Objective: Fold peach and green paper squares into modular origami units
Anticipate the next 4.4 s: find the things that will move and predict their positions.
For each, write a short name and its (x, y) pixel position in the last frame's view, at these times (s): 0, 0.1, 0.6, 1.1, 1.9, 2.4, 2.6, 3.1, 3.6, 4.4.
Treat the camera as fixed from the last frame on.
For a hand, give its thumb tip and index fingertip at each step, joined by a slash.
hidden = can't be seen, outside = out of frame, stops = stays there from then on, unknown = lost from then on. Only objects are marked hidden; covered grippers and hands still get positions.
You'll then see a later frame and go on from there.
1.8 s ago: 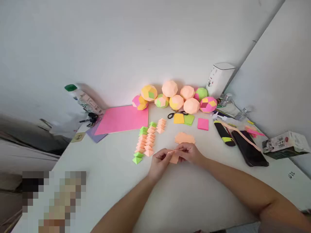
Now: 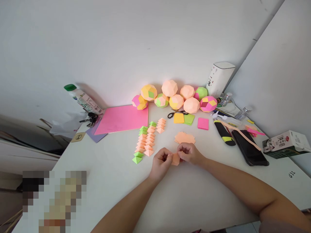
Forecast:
peach paper square: (176, 159) (175, 158) (174, 156) (173, 155) (173, 153) (176, 156) (175, 156) (172, 153) (173, 150) (175, 153)
left hand: (173, 154)/(171, 159) (171, 153)/(169, 158) (170, 151)/(169, 155) (167, 149)/(167, 155) (166, 149)/(169, 156) (175, 155)/(176, 152) (175, 155)/(176, 151) (168, 150)/(166, 147) (173, 154)/(166, 148) (173, 154)/(173, 145)
right hand: (178, 155)/(179, 155) (179, 152)/(181, 152) (177, 148)/(179, 152) (179, 146)/(181, 151) (176, 150)/(180, 153) (175, 155)/(177, 154) (175, 155)/(176, 154) (176, 152)/(176, 154) (177, 148)/(179, 151) (175, 152)/(179, 154)

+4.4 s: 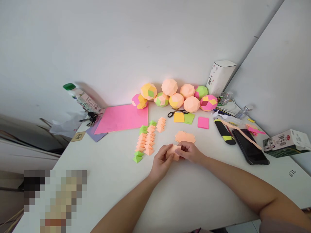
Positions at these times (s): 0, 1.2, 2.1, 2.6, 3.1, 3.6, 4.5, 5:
left hand: (173, 154)/(173, 145) (174, 153)/(178, 149) (174, 153)/(179, 151) (174, 153)/(178, 152) (173, 153)/(176, 154) (174, 152)/(176, 153) (174, 152)/(173, 158) (174, 152)/(174, 157)
right hand: (175, 151)/(179, 153) (176, 150)/(180, 150) (177, 149)/(177, 151) (178, 148)/(179, 150) (180, 143)/(179, 147) (177, 149)/(178, 150) (176, 151)/(175, 152) (176, 152)/(174, 153)

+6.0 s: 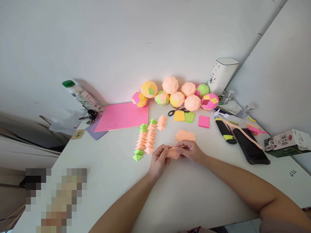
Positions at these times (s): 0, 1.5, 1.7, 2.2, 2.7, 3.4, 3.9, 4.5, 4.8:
left hand: (168, 148)/(172, 150) (174, 152)/(173, 155) (172, 152)/(171, 154) (175, 154)/(174, 157) (174, 152)/(172, 155) (169, 148)/(171, 155) (175, 152)/(173, 153) (171, 151)/(173, 146) (172, 152)/(172, 144)
right hand: (177, 149)/(176, 150) (176, 153)/(178, 154) (179, 147)/(180, 149) (178, 154)/(180, 154) (177, 152)/(178, 154) (176, 150)/(177, 152) (175, 152)/(173, 151) (176, 150)/(179, 154) (177, 150)/(179, 153)

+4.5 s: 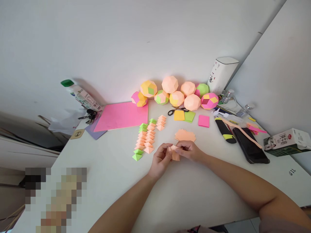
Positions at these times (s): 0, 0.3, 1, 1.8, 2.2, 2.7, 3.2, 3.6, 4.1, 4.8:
left hand: (171, 151)/(172, 146) (172, 152)/(172, 144) (173, 150)/(176, 148) (174, 151)/(177, 150) (173, 151)/(177, 151) (171, 150)/(174, 149) (168, 148)/(171, 147) (175, 152)/(173, 146) (175, 151)/(174, 147) (174, 149)/(172, 145)
right hand: (176, 150)/(178, 153) (177, 150)/(178, 152) (176, 149)/(176, 147) (176, 149)/(177, 150) (176, 149)/(177, 149) (177, 149)/(177, 151) (177, 147)/(178, 149) (177, 147)/(179, 148) (175, 149)/(175, 150) (175, 149)/(172, 147)

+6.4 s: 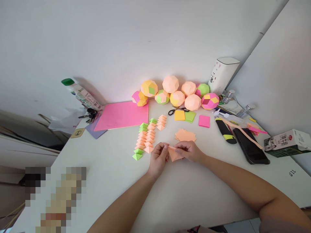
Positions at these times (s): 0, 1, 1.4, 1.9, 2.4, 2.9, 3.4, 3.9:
left hand: (167, 146)/(168, 147) (167, 146)/(169, 148) (171, 148)/(171, 151) (169, 148)/(169, 150) (174, 150)/(173, 155) (167, 145)/(167, 150) (165, 144)/(169, 146) (167, 145)/(167, 143)
right hand: (176, 150)/(174, 151) (176, 150)/(173, 150) (176, 150)/(173, 151) (175, 150)/(174, 151) (177, 152)/(177, 153) (181, 144)/(183, 146) (178, 145)/(179, 146) (177, 146)/(177, 147)

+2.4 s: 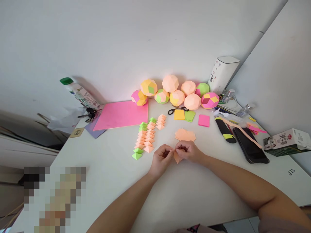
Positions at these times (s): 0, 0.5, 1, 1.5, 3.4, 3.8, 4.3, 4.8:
peach paper square: (177, 157) (175, 150) stops
left hand: (174, 150)/(173, 154) (167, 145)/(167, 149) (164, 143)/(168, 145) (167, 144)/(167, 142) (172, 151)/(172, 143) (172, 150)/(172, 144) (172, 149)/(173, 145) (173, 149)/(173, 149)
right hand: (177, 152)/(177, 153) (181, 143)/(183, 145) (178, 144)/(179, 145) (177, 146)/(177, 147) (175, 150)/(174, 150) stops

